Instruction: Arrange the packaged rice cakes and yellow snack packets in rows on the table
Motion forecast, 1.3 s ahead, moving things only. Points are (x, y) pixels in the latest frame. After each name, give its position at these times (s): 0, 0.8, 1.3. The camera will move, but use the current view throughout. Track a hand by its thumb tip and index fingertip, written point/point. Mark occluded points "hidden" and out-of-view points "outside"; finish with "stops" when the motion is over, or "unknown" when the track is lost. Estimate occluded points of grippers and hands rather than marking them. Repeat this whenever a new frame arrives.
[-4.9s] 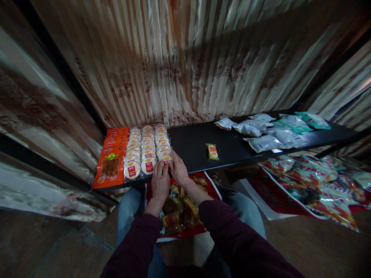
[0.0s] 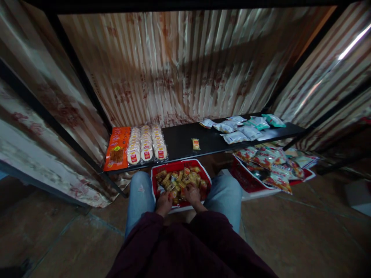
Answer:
left hand: (169, 198)/(170, 194) (165, 189)/(165, 184) (161, 195)/(163, 191)

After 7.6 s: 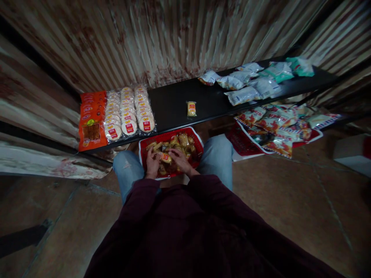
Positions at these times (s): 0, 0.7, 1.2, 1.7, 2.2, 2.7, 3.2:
small yellow snack packet: (166, 158) (165, 151) (164, 153) (161, 153) (164, 152) (168, 149) (170, 149)
left hand: (160, 152)/(155, 148) (164, 156)/(163, 153) (165, 155)/(162, 152) (162, 153)/(162, 153) (163, 154)/(161, 152) (168, 156)/(165, 150) (171, 154)/(169, 149)

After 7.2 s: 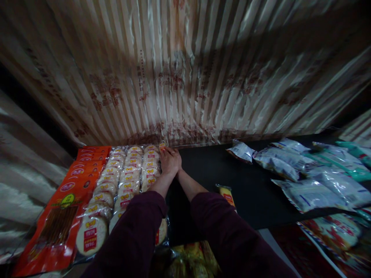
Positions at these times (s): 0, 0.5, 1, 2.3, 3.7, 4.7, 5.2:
small yellow snack packet: (227, 198) (227, 198) (230, 213) outside outside outside outside

